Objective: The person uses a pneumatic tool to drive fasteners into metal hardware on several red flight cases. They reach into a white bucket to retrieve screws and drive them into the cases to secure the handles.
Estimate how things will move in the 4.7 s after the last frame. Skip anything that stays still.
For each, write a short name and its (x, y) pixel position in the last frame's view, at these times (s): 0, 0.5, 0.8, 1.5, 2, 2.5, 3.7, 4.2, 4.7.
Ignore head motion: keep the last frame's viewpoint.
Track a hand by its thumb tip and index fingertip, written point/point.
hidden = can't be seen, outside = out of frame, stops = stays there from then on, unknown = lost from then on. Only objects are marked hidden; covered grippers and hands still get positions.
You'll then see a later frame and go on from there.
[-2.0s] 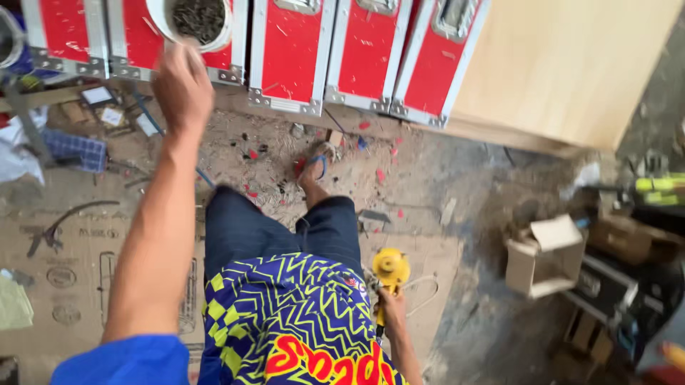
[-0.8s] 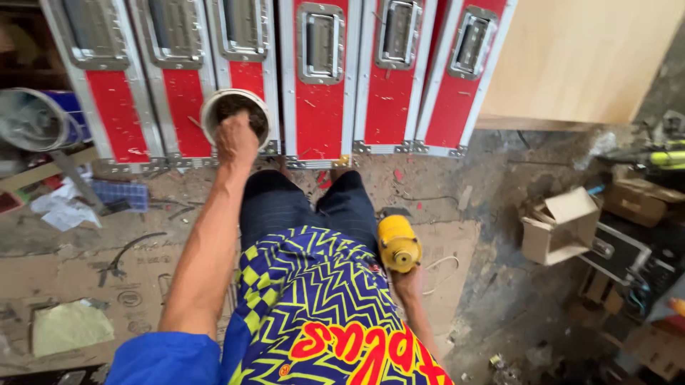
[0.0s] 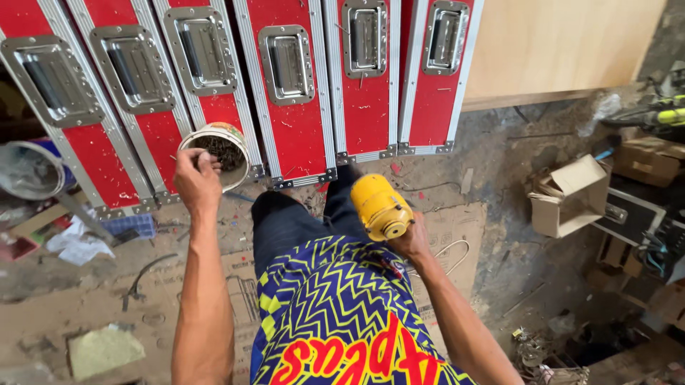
yellow pneumatic rivet gun: (380, 206) (424, 182) (460, 162) (468, 159) (444, 148) (424, 92) (414, 86) (425, 77) (422, 63)
left hand: (203, 153)/(203, 153) (342, 131)/(346, 130) (372, 128)/(374, 128) (388, 117)/(390, 119) (396, 93)/(402, 102) (373, 63)/(382, 61) (413, 38)/(420, 41) (329, 95)/(343, 97) (329, 107)/(333, 105)
right hand: (381, 229)/(383, 219) (420, 206)/(419, 193) (457, 185)/(449, 196) (457, 183)/(452, 191) (436, 168)/(439, 156) (416, 112)/(420, 99) (421, 137)/(421, 124) (413, 103)/(420, 107) (405, 86)/(414, 94)

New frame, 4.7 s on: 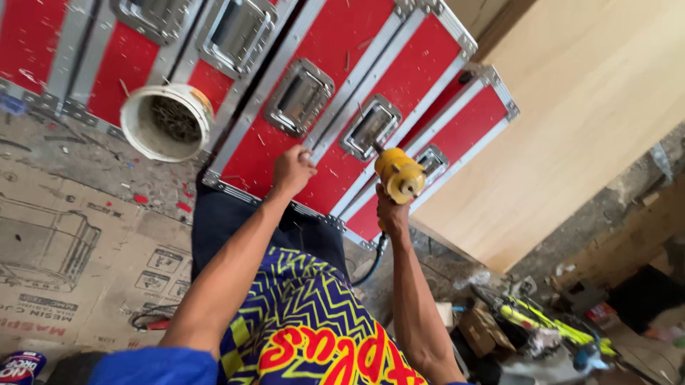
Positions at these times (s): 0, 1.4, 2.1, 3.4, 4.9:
yellow pneumatic rivet gun: (399, 175) (418, 222) (423, 223) (417, 157) (380, 218)
left hand: (311, 152)/(314, 153) (385, 175)/(393, 173) (379, 176)/(388, 176) (343, 153)/(350, 155) (272, 138)/(276, 137)
right hand: (377, 182)/(380, 192) (394, 226)/(388, 227) (399, 226)/(391, 224) (395, 170)/(397, 173) (357, 233)/(358, 236)

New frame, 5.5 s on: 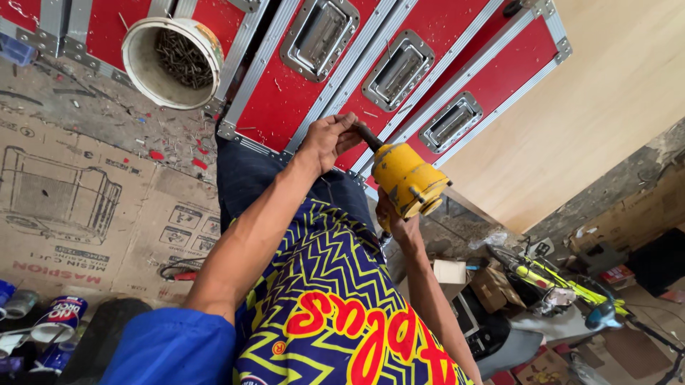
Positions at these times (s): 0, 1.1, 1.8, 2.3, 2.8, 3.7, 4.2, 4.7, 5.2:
yellow pneumatic rivet gun: (408, 179) (429, 94) (414, 88) (431, 79) (415, 131) (399, 176) (403, 180) (409, 173) (405, 147)
left hand: (350, 115)/(354, 118) (393, 62)/(403, 58) (347, 100)/(354, 110) (263, 89)/(271, 83) (217, 63)/(216, 58) (295, 99)/(295, 96) (331, 113)/(335, 116) (345, 108)/(348, 111) (373, 90)/(383, 93)
right hand: (383, 195)/(380, 185) (403, 109)/(406, 112) (400, 112)/(406, 101) (409, 100)/(417, 95) (391, 144)/(394, 159) (375, 195)/(376, 195) (377, 195)/(374, 190) (383, 189)/(378, 181) (378, 164)/(379, 153)

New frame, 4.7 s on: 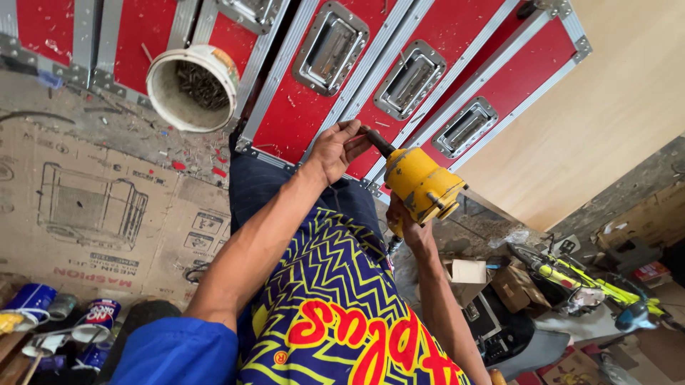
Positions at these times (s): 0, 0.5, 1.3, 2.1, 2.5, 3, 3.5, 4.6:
yellow pneumatic rivet gun: (422, 184) (417, 155) (415, 113) (408, 152) (389, 180) (392, 195) (399, 197) (403, 86)
left hand: (356, 122)/(359, 124) (383, 100)/(394, 103) (308, 128)/(319, 125) (230, 78)/(233, 80) (220, 79)/(218, 82) (323, 150)/(329, 146) (315, 167)/(320, 164) (357, 75)/(369, 71)
right hand: (396, 200)/(391, 192) (391, 173)/(391, 162) (395, 130)/(402, 126) (385, 166)/(387, 172) (367, 194)/(372, 197) (367, 213)/(361, 205) (375, 217)/(366, 214) (381, 104)/(388, 103)

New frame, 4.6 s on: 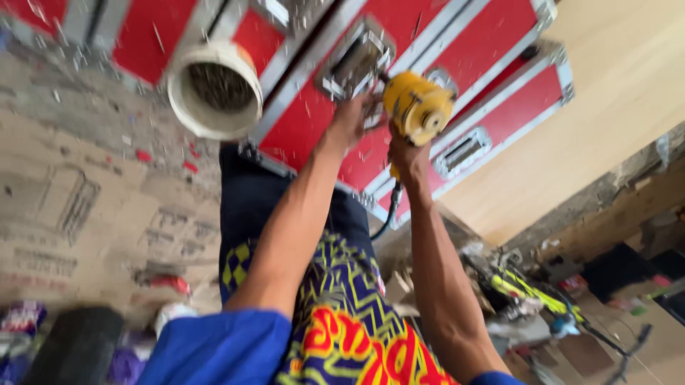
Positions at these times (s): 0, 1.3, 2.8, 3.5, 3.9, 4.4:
yellow pneumatic rivet gun: (416, 107) (347, 183) (376, 208) (387, 193) (394, 164) (392, 129)
left hand: (370, 89)/(382, 87) (251, 87)/(254, 74) (311, 134)/(317, 144) (318, 126)/(322, 137) (354, 102)/(371, 110) (360, 109)/(368, 110)
right hand: (393, 122)/(398, 121) (327, 193)/(330, 198) (345, 216)/(336, 210) (361, 206)/(347, 203) (368, 171)/(365, 172) (371, 143)/(370, 147)

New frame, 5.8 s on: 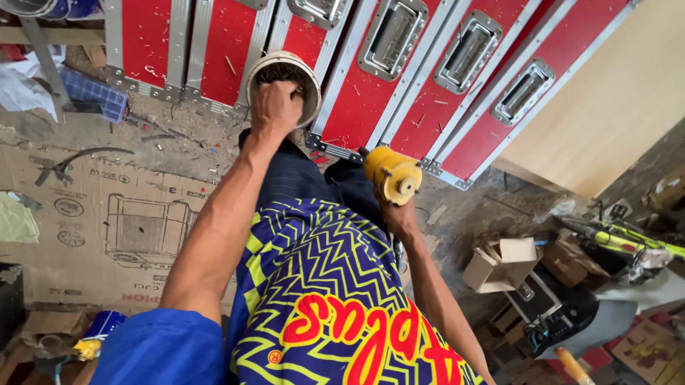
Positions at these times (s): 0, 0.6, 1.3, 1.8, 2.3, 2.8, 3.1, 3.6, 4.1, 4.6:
yellow pneumatic rivet gun: (392, 174) (413, 172) (438, 152) (439, 59) (422, 33) (427, 20) (431, 74) (404, 178) (429, 167) (435, 162)
left hand: (290, 98)/(292, 89) (325, 103)/(332, 107) (363, 97)/(367, 103) (388, 15)/(409, 13) (382, 53)/(395, 54) (304, 94)/(304, 84) (311, 76)/(309, 70) (304, 92)/(302, 95) (352, 126)/(360, 118) (348, 121)/(361, 113)
right hand: (376, 187)/(382, 178) (386, 193)/(379, 182) (406, 167)/(399, 167) (417, 82)/(422, 89) (404, 62)/(414, 62) (406, 54)/(416, 57) (409, 100)/(409, 103) (384, 192)/(388, 194) (400, 189)/(392, 178) (407, 185)/(395, 174)

